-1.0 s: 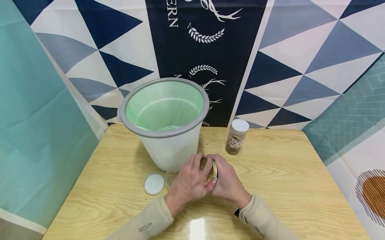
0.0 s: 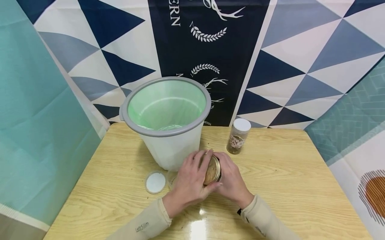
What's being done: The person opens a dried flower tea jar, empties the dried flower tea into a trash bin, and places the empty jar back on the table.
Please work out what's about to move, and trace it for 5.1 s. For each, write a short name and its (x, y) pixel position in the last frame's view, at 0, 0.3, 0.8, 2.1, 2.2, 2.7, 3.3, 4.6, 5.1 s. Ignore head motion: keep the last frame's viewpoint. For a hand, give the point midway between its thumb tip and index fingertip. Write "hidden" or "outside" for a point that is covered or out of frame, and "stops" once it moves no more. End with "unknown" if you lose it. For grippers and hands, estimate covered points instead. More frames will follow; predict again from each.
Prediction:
left hand: (223, 166) (223, 173) (222, 170) (221, 177) (221, 178) (221, 177) (221, 180) (221, 177) (220, 176)
right hand: (214, 167) (213, 171) (212, 171) (212, 173) stops

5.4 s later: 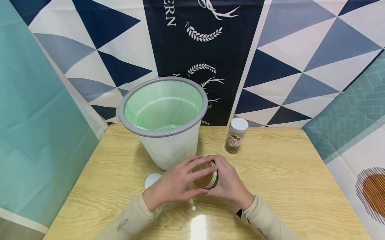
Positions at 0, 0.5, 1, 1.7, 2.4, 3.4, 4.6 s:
clear jar of dark dried flower tea: (213, 176) (213, 176) (212, 175) (214, 174) (214, 174) (212, 170) (232, 148)
gold metal lid: (205, 174) (204, 173) (204, 173) (205, 171) (206, 172) (193, 173) (128, 163)
left hand: (218, 180) (220, 173) (221, 173) (220, 168) (222, 173) (204, 171) (137, 160)
right hand: (208, 175) (209, 175) (209, 173) (210, 171) (211, 172) (213, 170) (232, 147)

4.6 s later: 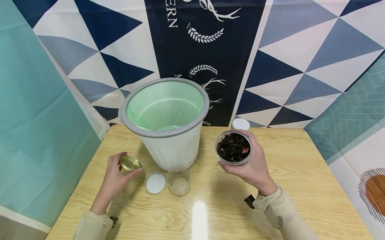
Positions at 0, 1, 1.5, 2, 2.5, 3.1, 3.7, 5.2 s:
clear jar of dark dried flower tea: (233, 149) (230, 150) (229, 147) (227, 147) (228, 147) (231, 134) (237, 119) hidden
gold metal lid: (130, 163) (135, 168) (135, 167) (136, 169) stops
left hand: (139, 160) (142, 164) (141, 165) (141, 170) (142, 169) (137, 126) (172, 134) unknown
right hand: (233, 147) (230, 148) (228, 145) (227, 146) (227, 146) (232, 132) (237, 116) unknown

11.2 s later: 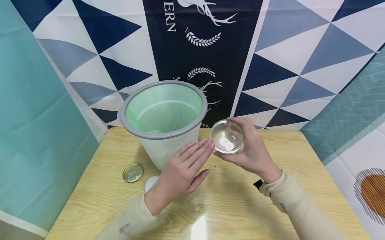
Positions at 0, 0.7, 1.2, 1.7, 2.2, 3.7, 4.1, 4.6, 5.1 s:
clear jar of dark dried flower tea: (227, 137) (213, 158) (200, 166) (198, 167) (204, 172) stops
tall jar with floral label: (234, 141) (234, 141) (234, 141) (234, 141) (234, 141) (233, 142) (223, 153) (219, 154) (219, 154)
white screw lid of the labeled jar: (238, 126) (238, 126) (238, 126) (238, 126) (238, 126) (228, 132) (214, 146) (209, 149) (207, 149)
left hand: (217, 158) (211, 177) (207, 182) (205, 183) (209, 172) (228, 148) (232, 150) (220, 145) (225, 149)
right hand: (228, 137) (216, 159) (204, 166) (202, 169) (214, 154) (234, 140) (224, 155) stops

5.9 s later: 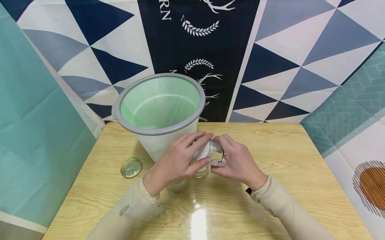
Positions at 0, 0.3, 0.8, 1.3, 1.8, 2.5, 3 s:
tall jar with floral label: (218, 154) (218, 155) (219, 156) (219, 159) (220, 160) (220, 163) (217, 163)
white screw lid of the labeled jar: (204, 150) (204, 152) (204, 153) (203, 155) (203, 157) (203, 159) (200, 161)
left hand: (221, 148) (220, 156) (217, 159) (218, 163) (220, 163) (222, 164) (222, 160)
right hand: (218, 154) (219, 155) (218, 157) (218, 159) (219, 161) (220, 162) (217, 163)

